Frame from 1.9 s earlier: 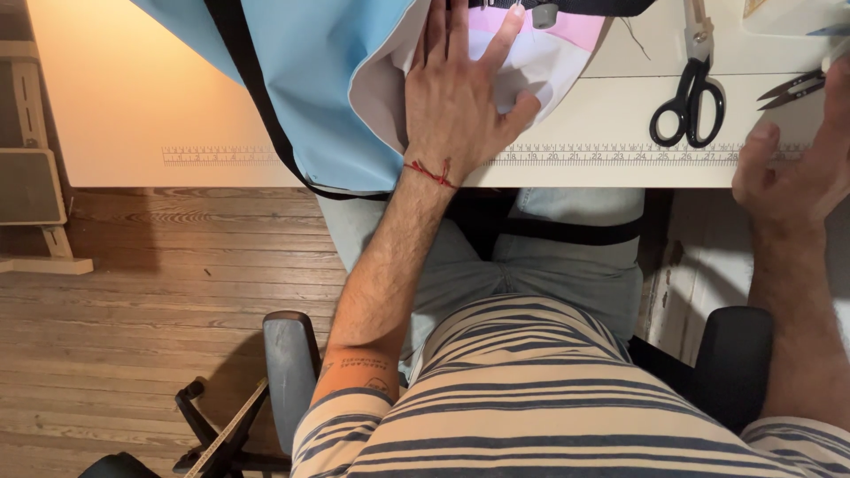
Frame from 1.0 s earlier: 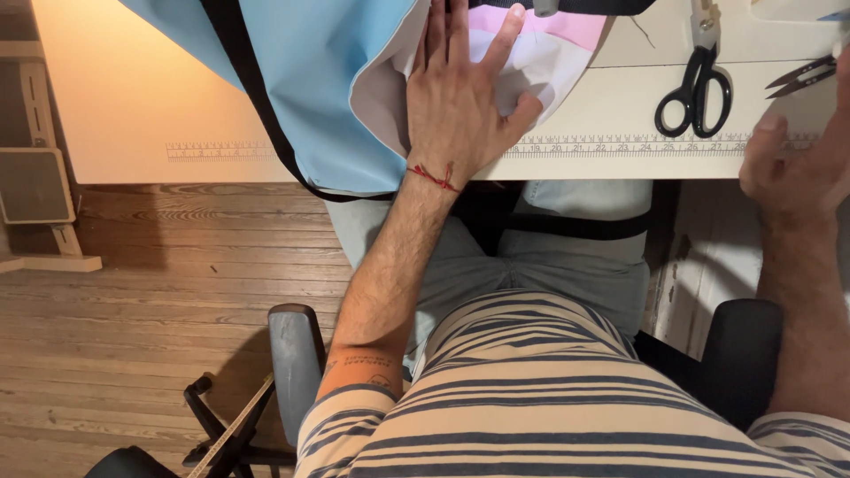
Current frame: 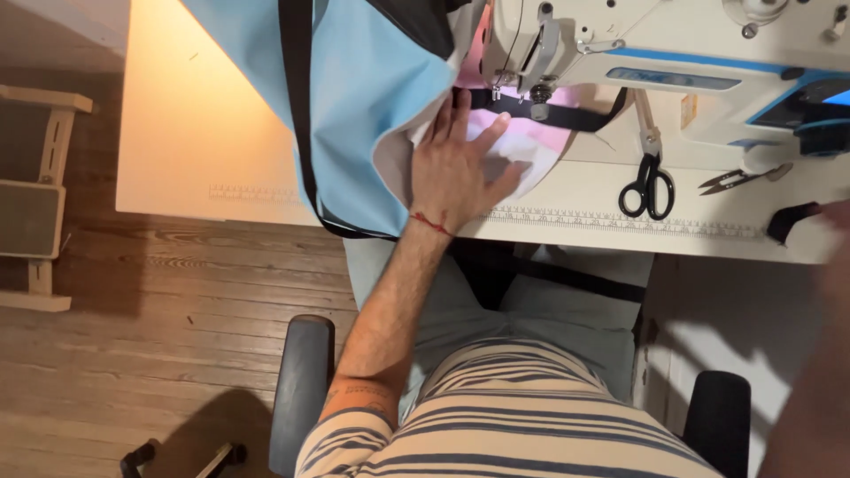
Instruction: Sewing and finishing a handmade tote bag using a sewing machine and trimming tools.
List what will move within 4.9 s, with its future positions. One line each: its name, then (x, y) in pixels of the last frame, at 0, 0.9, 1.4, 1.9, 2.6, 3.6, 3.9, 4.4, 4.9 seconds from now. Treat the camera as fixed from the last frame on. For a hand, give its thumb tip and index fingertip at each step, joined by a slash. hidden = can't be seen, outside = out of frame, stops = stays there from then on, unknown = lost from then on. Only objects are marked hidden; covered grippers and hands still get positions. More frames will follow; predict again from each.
pink, white and blue tote bag with black straps: (379, 104) (271, 116) (305, 128) (299, 133) (285, 133) (276, 146) (237, 232) (270, 421) outside
large black-handled scissors: (649, 157) (657, 201) (576, 270) (456, 187) (454, 192) (563, 243) (575, 227) (585, 232) (585, 232)
left hand: (518, 168)/(506, 117) (341, 144)/(357, 128) (484, 227)/(466, 216) (454, 260)/(455, 235) (402, 168)/(398, 152) (334, 226)/(328, 203) (184, 362)/(160, 346) outside outside

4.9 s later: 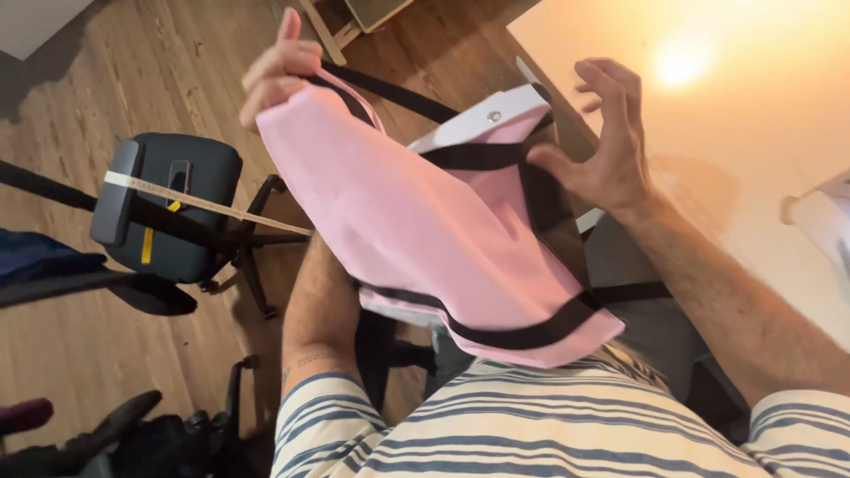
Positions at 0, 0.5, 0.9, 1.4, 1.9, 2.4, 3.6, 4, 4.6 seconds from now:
pink, white and blue tote bag with black straps: (438, 232) (392, 195) (410, 202) (431, 196) (493, 164) (537, 163) (539, 141) (543, 130) (568, 158)
left hand: (286, 88)/(295, 90) (275, 147)/(274, 149) (322, 187)/(293, 204) (257, 107)/(287, 112) (370, 59)/(382, 57) outside/(434, 25) (426, 36)/outside (425, 22)/outside (443, 117)/(450, 123)
right hand: (520, 143)/(560, 92) (486, 110)/(498, 98) (498, 94)/(501, 92) (625, 94)/(625, 85) (708, 159)/(695, 187) (727, 168)/(707, 195) outside/(844, 150) (828, 139)/outside (690, 244)/(685, 261)

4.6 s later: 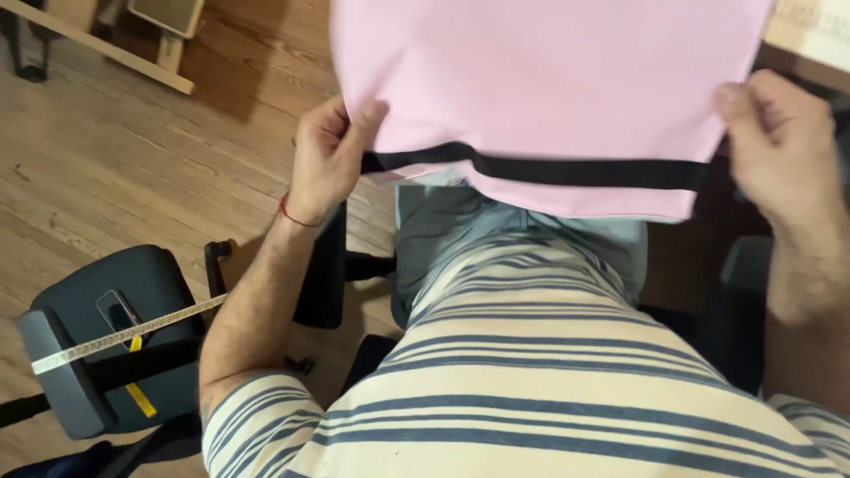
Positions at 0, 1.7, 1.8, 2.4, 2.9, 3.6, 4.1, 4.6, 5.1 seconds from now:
pink, white and blue tote bag with black straps: (538, 86) outside outside outside outside outside outside outside outside
left hand: (384, 119)/(392, 121) (561, 1)/outside (562, 42)/outside outside unknown

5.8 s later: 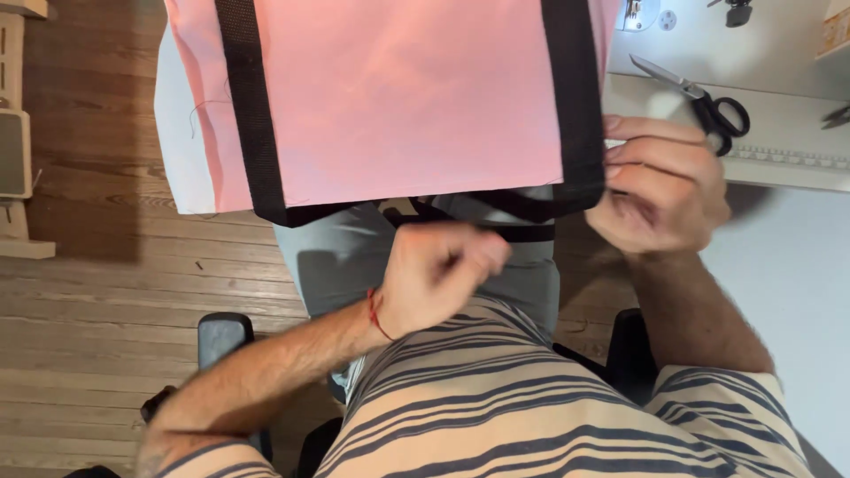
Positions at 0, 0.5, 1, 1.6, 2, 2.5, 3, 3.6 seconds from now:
pink, white and blue tote bag with black straps: (398, 93) (308, 163) (315, 341) (458, 274) (510, 249) (490, 299) (440, 190) (527, 175)
left hand: (514, 261)/(489, 266) (217, 215)/(194, 179) (357, 322)/(351, 189) (443, 166)/(421, 146) (512, 136)/(508, 115) (468, 200)/(485, 174) outside (509, 6)/outside
right hand: (574, 148)/(613, 164) (418, 301)/(427, 285) (376, 121)/(388, 98) (559, 141)/(561, 140) (610, 147)/(635, 127) (601, 61)/(546, 86) (562, 112)/(543, 123) (696, 58)/(705, 57)

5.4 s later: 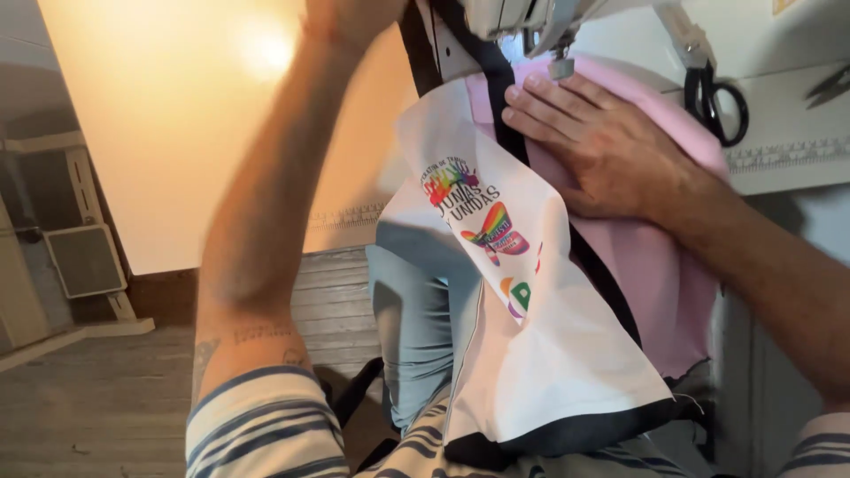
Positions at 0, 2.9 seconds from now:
left hand: (480, 43)/(467, 26) (499, 125)/(480, 56)
right hand: (534, 180)/(509, 115) (543, 206)/(505, 164)

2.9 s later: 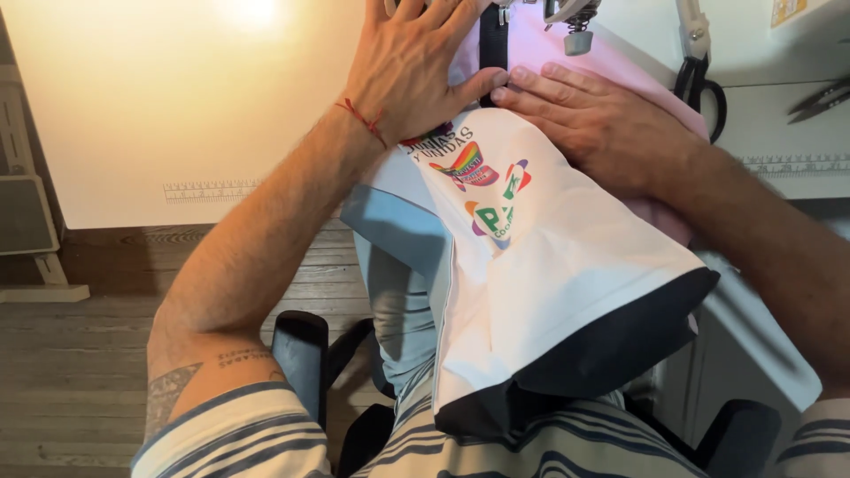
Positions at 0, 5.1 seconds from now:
pink, white and blue tote bag with black straps: (538, 232) (563, 235)
left hand: (496, 70)/outside (511, 97)/(517, 34)
right hand: (540, 164)/(501, 114) (754, 137)/(779, 116)

